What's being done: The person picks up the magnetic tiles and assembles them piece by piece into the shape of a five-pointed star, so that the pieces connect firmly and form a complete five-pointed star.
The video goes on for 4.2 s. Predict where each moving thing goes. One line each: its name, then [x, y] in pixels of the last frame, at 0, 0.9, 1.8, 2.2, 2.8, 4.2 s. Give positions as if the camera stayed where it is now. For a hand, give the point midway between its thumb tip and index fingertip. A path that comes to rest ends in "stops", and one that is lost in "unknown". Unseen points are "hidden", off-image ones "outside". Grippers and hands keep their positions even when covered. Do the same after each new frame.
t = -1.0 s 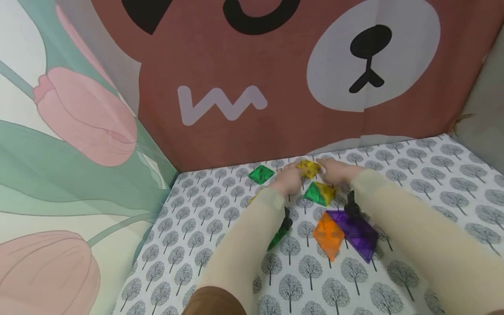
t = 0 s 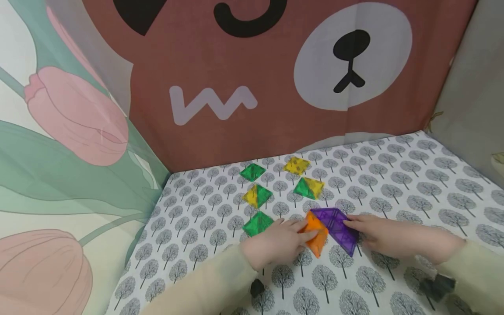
left hand: [316, 241] [291, 233] [287, 234] [286, 235] [295, 234] [306, 239]
right hand: [355, 235] [368, 227] [369, 230] [367, 230] [360, 230] [352, 235]

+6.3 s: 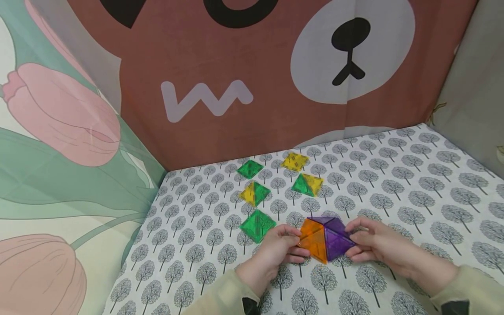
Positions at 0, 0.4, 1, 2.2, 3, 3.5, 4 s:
left hand: [303, 237] [301, 237] [300, 236] [233, 217] [236, 222] [245, 230] [251, 224]
right hand: [349, 236] [349, 236] [353, 238] [286, 204] [278, 219] stops

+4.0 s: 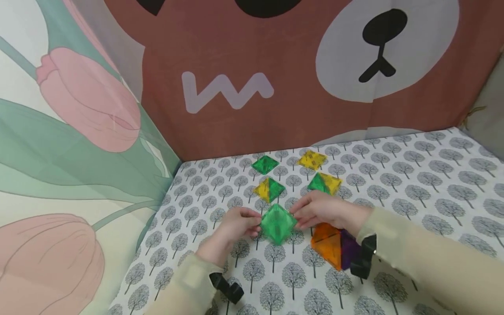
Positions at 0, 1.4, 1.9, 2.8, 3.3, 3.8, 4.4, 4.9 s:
green magnetic tile diamond: [278, 224] [339, 212] [340, 212] [340, 214] [341, 220] stops
left hand: [264, 221] [324, 210] [325, 211] [323, 210] [277, 183] [251, 188] [254, 188] [259, 194]
right hand: [295, 215] [350, 211] [349, 211] [348, 211] [333, 175] [295, 177] [288, 182] [290, 185]

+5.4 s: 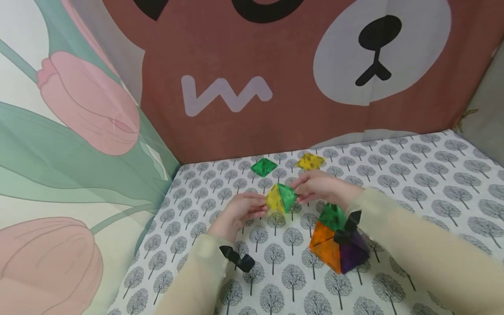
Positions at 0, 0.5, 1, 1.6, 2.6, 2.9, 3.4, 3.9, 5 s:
green magnetic tile diamond: [332, 217] [332, 217] [332, 217] [332, 217] [332, 217] [337, 219] [337, 216] [321, 218] [304, 222]
yellow and green magnetic tile diamond: [281, 199] [307, 216] [314, 224] [315, 227] [315, 231] [315, 230] [315, 230] [308, 241] [302, 250]
left hand: [269, 201] [295, 228] [307, 241] [311, 243] [310, 243] [310, 243] [310, 238] [304, 244] [295, 204]
right hand: [296, 191] [314, 200] [314, 206] [313, 209] [309, 211] [316, 200] [339, 203] [312, 201] [373, 251]

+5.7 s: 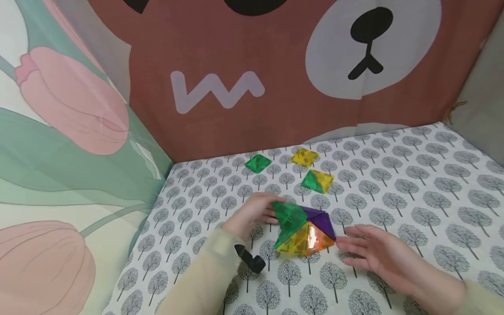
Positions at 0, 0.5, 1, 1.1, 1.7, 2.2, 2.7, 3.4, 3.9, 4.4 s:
green magnetic tile diamond: [288, 216] [279, 222] [287, 236] stops
yellow and green magnetic tile diamond: [295, 240] [301, 240] [314, 252] stops
green and yellow magnetic tile diamond: [317, 181] [317, 181] [317, 181] [317, 181] [317, 181] [317, 182] [311, 187] [306, 191] [298, 195] [298, 203]
left hand: [285, 200] [275, 216] unknown
right hand: [354, 225] [343, 203] [350, 196] [352, 183] [344, 159] [337, 166] [327, 178] [321, 185] [313, 189] [311, 196]

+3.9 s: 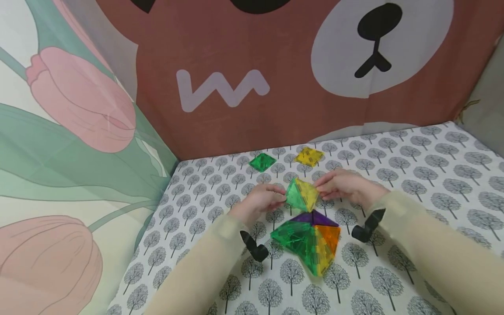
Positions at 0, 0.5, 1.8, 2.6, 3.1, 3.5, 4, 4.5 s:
green and yellow magnetic tile diamond: [302, 194] [302, 203] [300, 209] stops
green magnetic tile diamond: [262, 162] [262, 162] [262, 162] [262, 162] [262, 162] [262, 162] [264, 166] [273, 177]
left hand: [289, 196] [289, 207] [291, 212] [257, 176] [242, 159] [246, 153] [254, 161] [263, 177]
right hand: [317, 189] [315, 196] [310, 203] [311, 171] [291, 155] [283, 155] [282, 159] [285, 170]

